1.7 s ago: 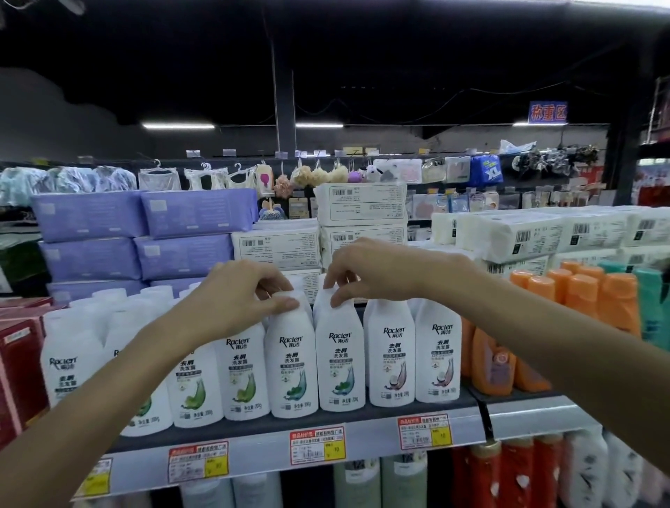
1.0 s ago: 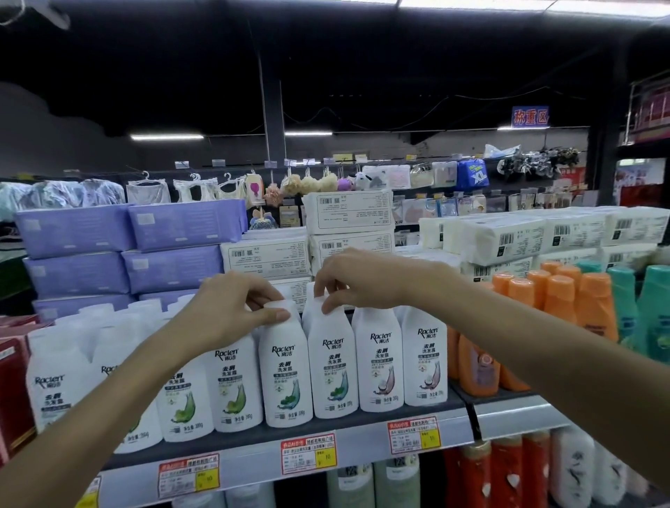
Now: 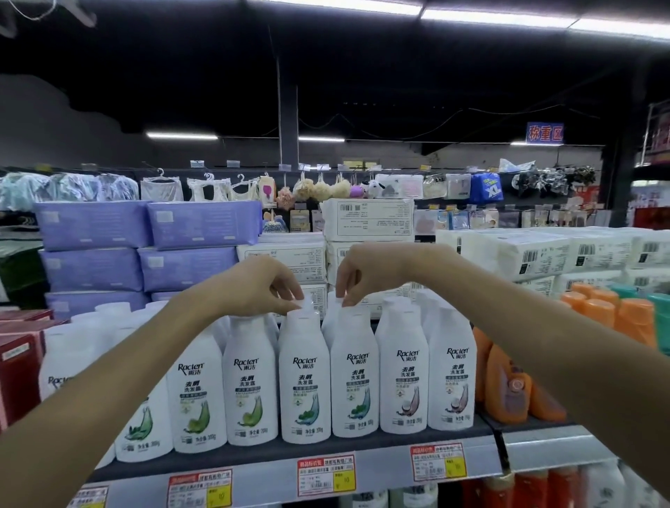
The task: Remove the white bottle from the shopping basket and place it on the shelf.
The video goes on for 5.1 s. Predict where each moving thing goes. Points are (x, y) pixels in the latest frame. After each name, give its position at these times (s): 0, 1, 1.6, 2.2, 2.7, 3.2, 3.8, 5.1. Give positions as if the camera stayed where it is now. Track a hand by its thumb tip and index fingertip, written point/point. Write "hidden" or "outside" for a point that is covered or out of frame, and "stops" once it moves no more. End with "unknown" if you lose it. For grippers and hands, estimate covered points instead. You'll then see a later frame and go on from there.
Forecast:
left hand: (299, 307)/(301, 299) (302, 303)/(304, 300) (294, 297)/(306, 293) (302, 297)/(308, 294) (300, 292)/(307, 291) (271, 253)/(279, 265) (168, 302)/(184, 291) (167, 320)/(179, 301)
right hand: (342, 303)/(338, 297) (343, 299)/(339, 297) (341, 294)/(332, 290) (344, 294)/(336, 292) (327, 282)/(336, 290) (306, 243)/(297, 245) (322, 298)/(300, 290) (231, 311)/(237, 296)

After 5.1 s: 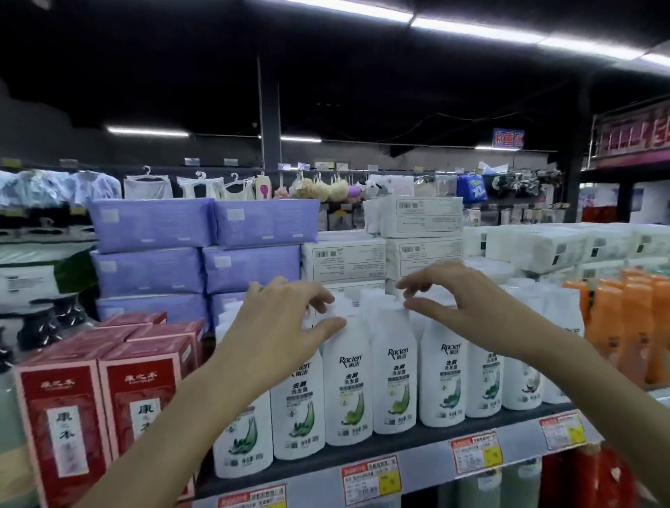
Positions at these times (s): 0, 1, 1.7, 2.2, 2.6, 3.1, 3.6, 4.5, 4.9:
left hand: (348, 312)/(338, 294) (362, 318)/(350, 305) (359, 318)/(349, 306) (339, 282)/(337, 278) (347, 298)/(341, 297) (343, 305)/(341, 301) (345, 302)/(343, 300) (331, 297)/(334, 296) (328, 296)/(332, 293)
right hand: (405, 300)/(393, 287) (392, 307)/(387, 298) (397, 309)/(389, 298) (386, 277)/(382, 275) (380, 296)/(375, 291) (380, 298)/(374, 293) (382, 297)/(372, 294) (376, 291)/(364, 287) (374, 289)/(364, 287)

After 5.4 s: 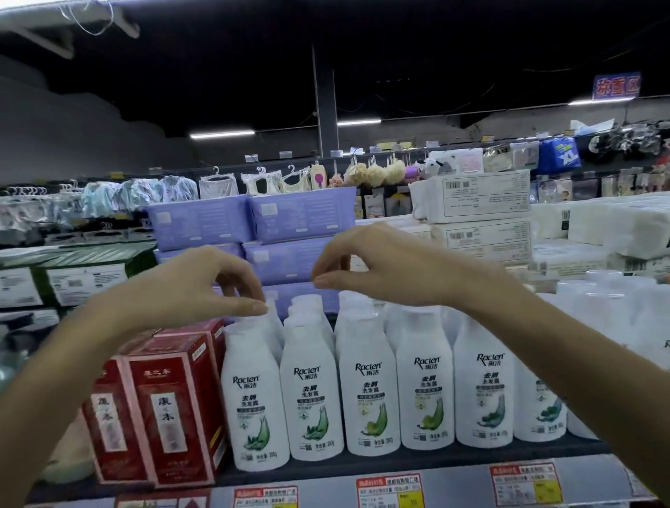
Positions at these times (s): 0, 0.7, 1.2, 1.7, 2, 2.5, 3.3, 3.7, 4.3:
left hand: (268, 308)/(264, 307) (248, 339)/(249, 322) (248, 338)/(249, 323) (242, 295)/(240, 300) (250, 316)/(253, 306) (252, 315)/(260, 311) (255, 298)/(259, 303) (254, 307)/(269, 298) (257, 307)/(269, 304)
right hand: (315, 276)/(316, 280) (275, 327)/(287, 310) (278, 326)/(289, 316) (287, 292)/(294, 293) (295, 309)/(301, 303) (295, 309)/(301, 303) (305, 282)/(303, 283) (308, 297)/(301, 295) (309, 297)/(302, 296)

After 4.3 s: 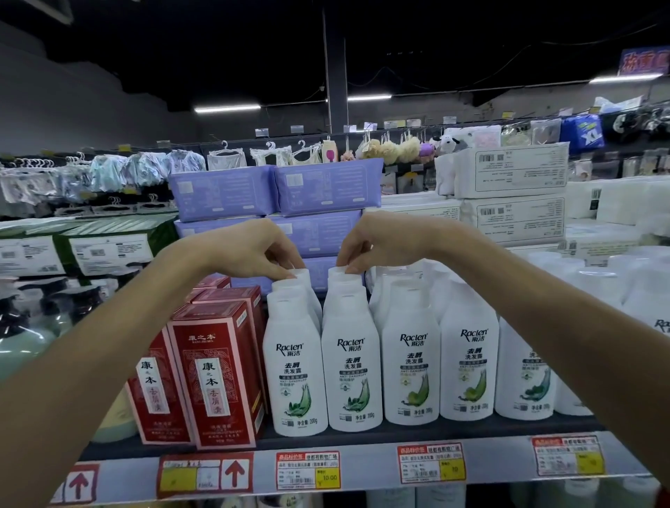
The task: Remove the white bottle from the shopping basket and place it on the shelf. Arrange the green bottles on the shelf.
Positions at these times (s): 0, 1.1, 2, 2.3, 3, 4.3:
left hand: (293, 277)/(305, 275) (302, 242)/(306, 212) (442, 437)/(426, 390) outside/(530, 491) outside outside/(532, 502)
right hand: (347, 268)/(338, 267) (349, 248)/(345, 228) outside/(626, 461) outside outside outside

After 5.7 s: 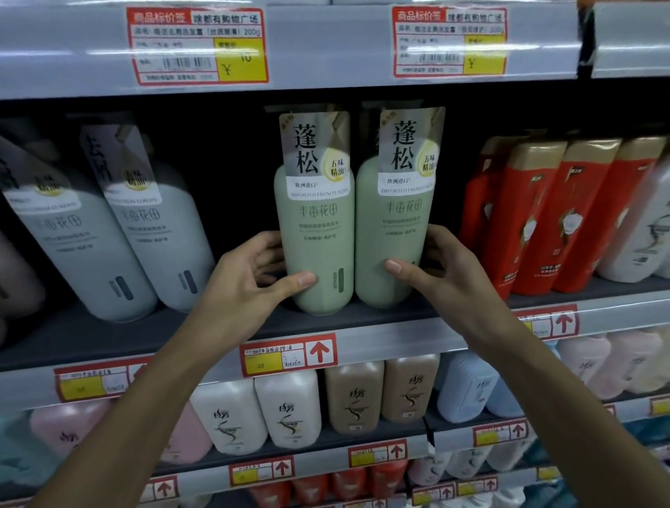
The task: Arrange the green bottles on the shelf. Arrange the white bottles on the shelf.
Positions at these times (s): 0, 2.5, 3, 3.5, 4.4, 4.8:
green pump bottle: (316, 220) (300, 228) stops
green pump bottle: (394, 215) (369, 238) stops
pale blue-white pump bottle: (79, 230) (79, 230) (79, 230) (79, 228) (61, 239) (57, 243)
pale blue-white pump bottle: (159, 225) (159, 225) (159, 225) (157, 219) (147, 230) (145, 234)

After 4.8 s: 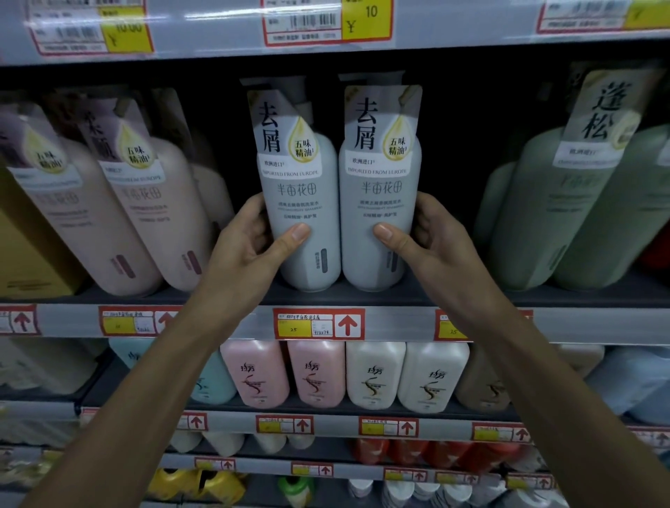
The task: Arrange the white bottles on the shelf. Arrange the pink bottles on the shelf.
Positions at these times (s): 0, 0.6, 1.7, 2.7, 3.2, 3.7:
pale pink pump bottle: (84, 209) (84, 209) (84, 209) (104, 221) (105, 220) (93, 217)
pale pink pump bottle: (159, 204) (159, 204) (159, 204) (175, 217) (172, 217) (147, 208)
left hand: (302, 231)/(296, 195) (138, 205)/(168, 186) (13, 218)/(2, 187) (110, 258)/(100, 202) (110, 261)/(98, 198) (112, 251)/(104, 188)
right hand: (379, 231)/(385, 197) (389, 235)/(417, 185) (128, 231)/(161, 184) (177, 249)/(212, 216) (182, 253)/(207, 219) (140, 259)/(174, 182)

